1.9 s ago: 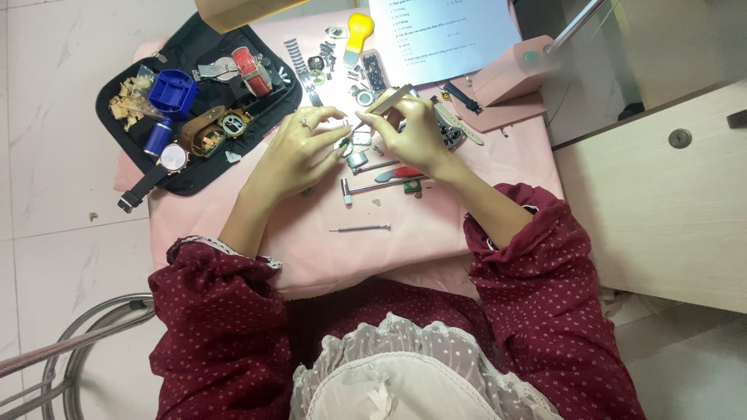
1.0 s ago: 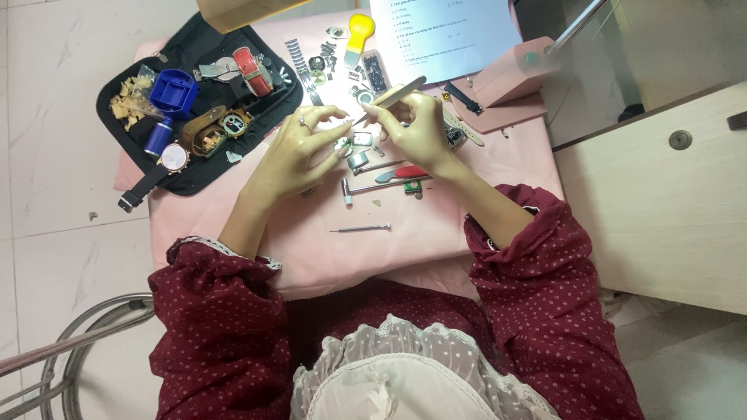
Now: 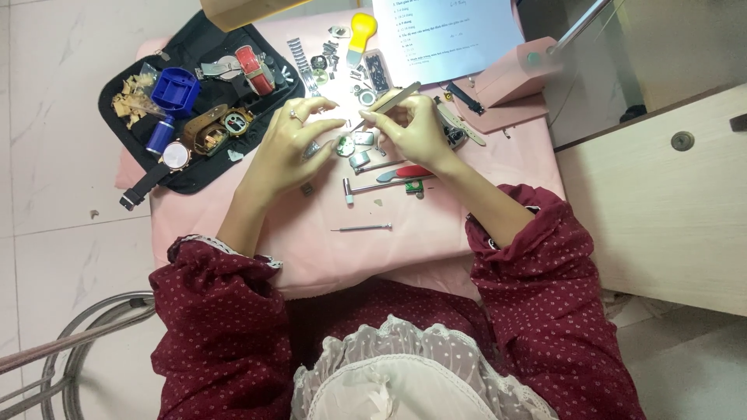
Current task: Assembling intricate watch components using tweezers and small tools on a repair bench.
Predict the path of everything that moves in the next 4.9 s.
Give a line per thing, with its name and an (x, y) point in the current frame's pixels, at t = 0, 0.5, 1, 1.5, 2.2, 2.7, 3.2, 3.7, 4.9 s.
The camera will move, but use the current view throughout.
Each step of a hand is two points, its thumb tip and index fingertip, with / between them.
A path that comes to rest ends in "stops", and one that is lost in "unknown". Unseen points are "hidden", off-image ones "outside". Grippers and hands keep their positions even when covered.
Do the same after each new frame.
round green and white watch movement: (345, 146) (345, 149) (346, 148) (345, 148) (341, 141) stops
left hand: (336, 142)/(346, 123) (331, 150)/(346, 141) (328, 155)/(348, 144) (346, 158)/(338, 139) (343, 153)/(334, 135) (338, 147)/(332, 128) stops

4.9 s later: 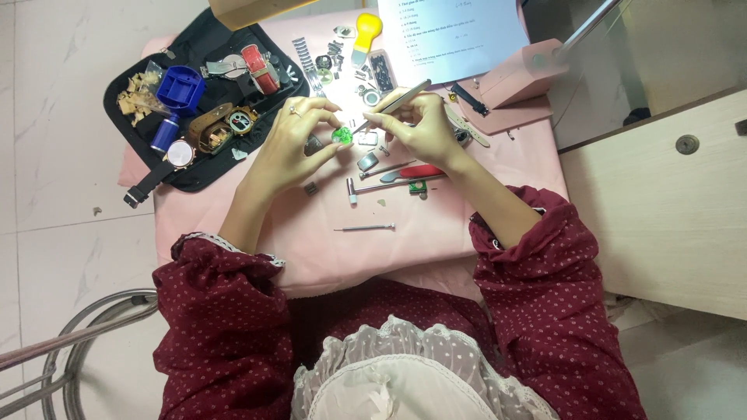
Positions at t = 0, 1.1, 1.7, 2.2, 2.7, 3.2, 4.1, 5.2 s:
metal tweezers: (392, 105) (392, 104) (394, 101) (366, 127) (345, 216) (348, 224) (354, 216) (354, 216)
left hand: (342, 147)/(337, 128) (346, 157)/(338, 139) (348, 158)/(340, 139) (341, 150)/(338, 140) (339, 150)/(338, 140) (334, 139)/(336, 123) (252, 204)/(253, 199) (330, 134)/(326, 128)
right hand: (368, 118)/(367, 113) (368, 118)/(366, 110) (373, 108)/(368, 107) (355, 153)/(369, 160) (343, 231)/(372, 217) (346, 231)/(365, 220) (353, 170)/(379, 173) (372, 164)/(371, 161)

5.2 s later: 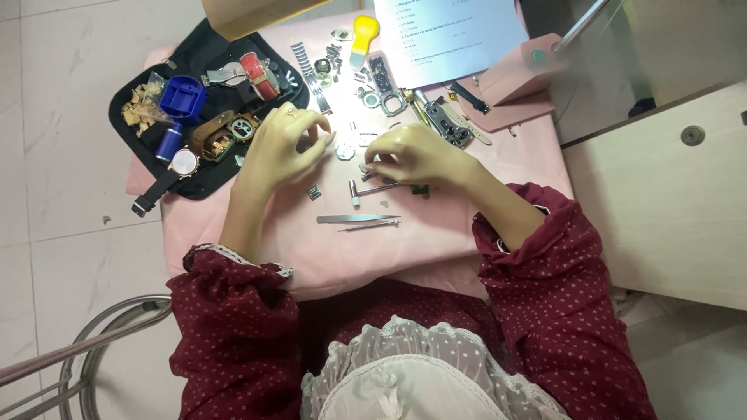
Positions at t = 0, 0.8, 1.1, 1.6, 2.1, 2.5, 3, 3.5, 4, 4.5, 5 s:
right hand: (371, 166)/(370, 163) (380, 185)/(374, 177) (372, 175)/(368, 169) (368, 168)/(367, 161) (365, 165)/(365, 159) (365, 165)/(364, 159) (367, 174)/(367, 172) (368, 176)/(366, 174) (362, 173)/(362, 170) stops

